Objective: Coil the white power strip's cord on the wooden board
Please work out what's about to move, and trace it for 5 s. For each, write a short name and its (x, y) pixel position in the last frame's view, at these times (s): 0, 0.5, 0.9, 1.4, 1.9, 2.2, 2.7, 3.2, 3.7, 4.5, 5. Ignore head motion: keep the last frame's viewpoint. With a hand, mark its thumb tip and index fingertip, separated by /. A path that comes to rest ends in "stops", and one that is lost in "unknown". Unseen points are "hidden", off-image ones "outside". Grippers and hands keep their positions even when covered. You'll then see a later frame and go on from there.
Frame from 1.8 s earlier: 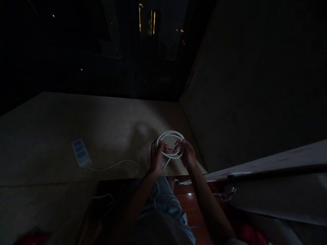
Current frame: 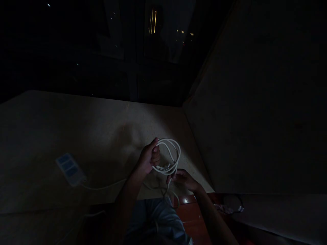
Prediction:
white power strip with cord: (166, 157) (159, 160) (156, 163) (155, 171) (154, 167) (151, 162) (144, 159) (146, 158) (150, 158) (147, 143) (150, 151)
left hand: (157, 136)/(153, 151) (153, 141)/(151, 153) (151, 142)/(146, 155) (149, 149)/(142, 162) (146, 146)/(141, 159) (141, 143)/(139, 155) (132, 143)/(129, 156) (133, 141)/(128, 155) (137, 141)/(135, 156) (125, 131)/(127, 149) (131, 139)/(131, 154)
right hand: (174, 176)/(170, 180) (183, 147)/(180, 153) (182, 156)/(173, 152) (167, 177)/(157, 170) (169, 147)/(165, 148) (169, 145)/(166, 145) (165, 179)/(158, 174) (159, 175)/(154, 170) (166, 154)/(165, 150) (165, 182)/(158, 181) (166, 181)/(155, 180)

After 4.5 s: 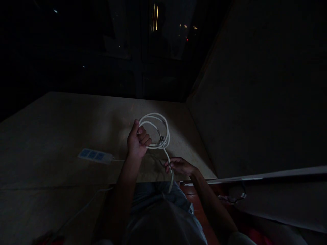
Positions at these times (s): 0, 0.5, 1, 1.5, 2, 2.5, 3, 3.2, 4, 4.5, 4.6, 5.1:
white power strip with cord: (154, 131) (157, 137) (157, 138) (156, 137) (157, 140) (164, 143) (165, 150) (166, 151) (193, 144) (209, 142) (207, 142) (197, 150)
left hand: (136, 119)/(138, 134) (141, 128)/(142, 139) (141, 129)/(141, 139) (141, 129)/(143, 140) (142, 139)/(148, 148) (151, 143)/(157, 152) (157, 154)/(159, 153) (155, 158)/(156, 155) (164, 167)/(162, 163) (142, 158)/(140, 153) (139, 153)/(137, 149) (144, 143)/(143, 139)
right hand: (171, 165)/(164, 164) (172, 163)/(162, 163) (170, 163)/(163, 156) (171, 151)/(168, 148) (171, 149)/(173, 142) (171, 148)/(168, 149) (171, 151)/(170, 152) (174, 151)/(173, 151) (192, 150)/(192, 147) (210, 146)/(211, 147) (209, 146)/(210, 147) (200, 155)/(201, 153)

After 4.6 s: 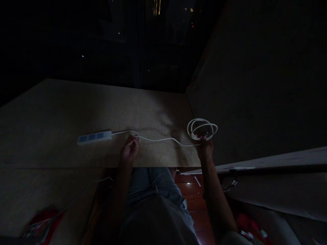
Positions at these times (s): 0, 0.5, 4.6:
white power strip with cord: (201, 130) (191, 138) (178, 151)
left hand: (135, 140)/(132, 136) (139, 130)/(138, 127) (167, 144)/(169, 148)
right hand: (203, 135)/(204, 136) (193, 143)/(195, 141) (187, 147)/(185, 147)

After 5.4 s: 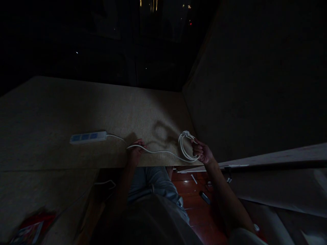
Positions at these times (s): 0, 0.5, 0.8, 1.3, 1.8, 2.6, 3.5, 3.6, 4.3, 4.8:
white power strip with cord: (189, 147) (189, 142) (192, 139) (184, 146) (183, 147) (183, 146) (186, 144) (186, 144) (185, 146) (189, 148)
right hand: (194, 141)/(193, 141) (194, 138)/(194, 137) (197, 136)/(198, 135) (189, 138)/(188, 140) (188, 140)/(187, 141) (188, 139)/(188, 141) (192, 137)/(192, 138) (191, 137)/(191, 138) (190, 139)/(190, 140) (194, 142)/(193, 142)

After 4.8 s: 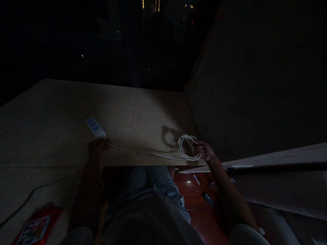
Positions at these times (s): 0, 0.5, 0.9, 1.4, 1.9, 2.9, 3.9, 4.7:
white power strip with cord: (190, 148) (184, 148) (176, 156) (174, 157) (173, 156) (172, 156) (171, 140) (170, 141)
left hand: (109, 142)/(107, 140) (134, 149)/(131, 148) (174, 154)/(171, 143) (175, 146)/(172, 147) (169, 140)/(167, 144) unknown
right hand: (195, 141)/(194, 142) (189, 141)/(188, 143) (177, 146)/(177, 150) (178, 146)/(175, 149) (181, 155)/(176, 148) (180, 150)/(176, 146) (182, 148)/(178, 138) (177, 134)/(177, 135)

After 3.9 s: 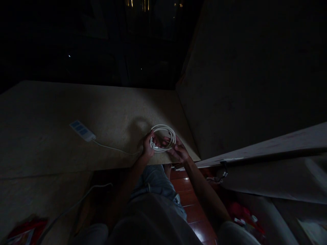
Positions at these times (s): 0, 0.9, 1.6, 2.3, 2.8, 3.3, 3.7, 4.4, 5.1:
white power strip with cord: (162, 138) (163, 139) (163, 142) (154, 134) (158, 133) (153, 133) (156, 134) (159, 136) (159, 140)
right hand: (173, 146)/(170, 136) (170, 132)/(170, 134) (167, 131)/(165, 134) (162, 139)/(159, 136) (152, 154)/(152, 146) (164, 137)/(163, 135) (165, 137)/(166, 134) (167, 134)/(167, 133) (165, 134)/(163, 131)

